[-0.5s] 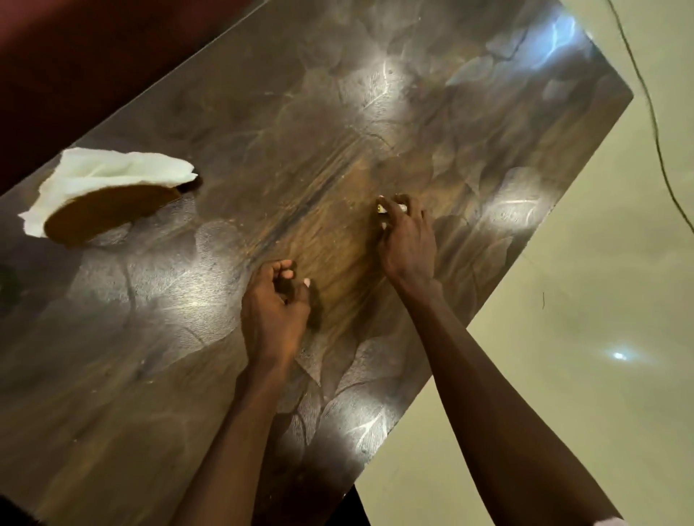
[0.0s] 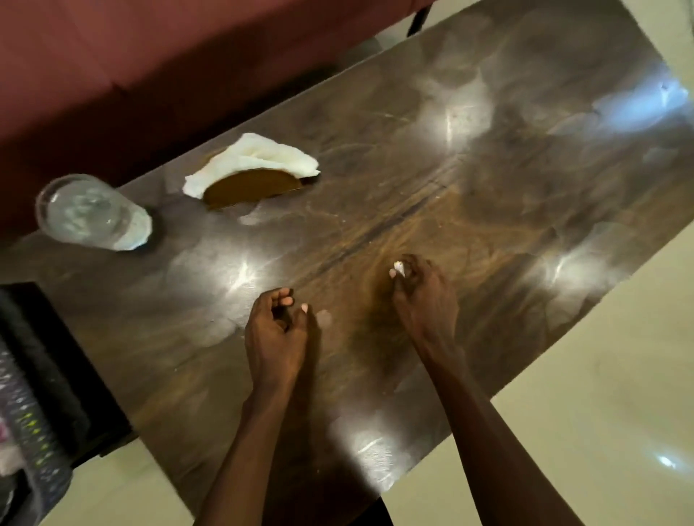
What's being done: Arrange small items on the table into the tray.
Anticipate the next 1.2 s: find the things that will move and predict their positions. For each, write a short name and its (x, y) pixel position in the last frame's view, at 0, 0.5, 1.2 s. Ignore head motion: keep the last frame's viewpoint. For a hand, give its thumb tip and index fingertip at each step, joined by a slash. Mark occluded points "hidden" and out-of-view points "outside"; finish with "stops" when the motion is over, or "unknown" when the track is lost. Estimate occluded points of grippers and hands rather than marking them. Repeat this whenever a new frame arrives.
small crumpled white paper: (399, 269) (60, 360) hidden
left hand: (302, 306)/(292, 291) (72, 416)/(65, 409) outside
right hand: (396, 273)/(401, 259) (42, 361)/(59, 341) outside

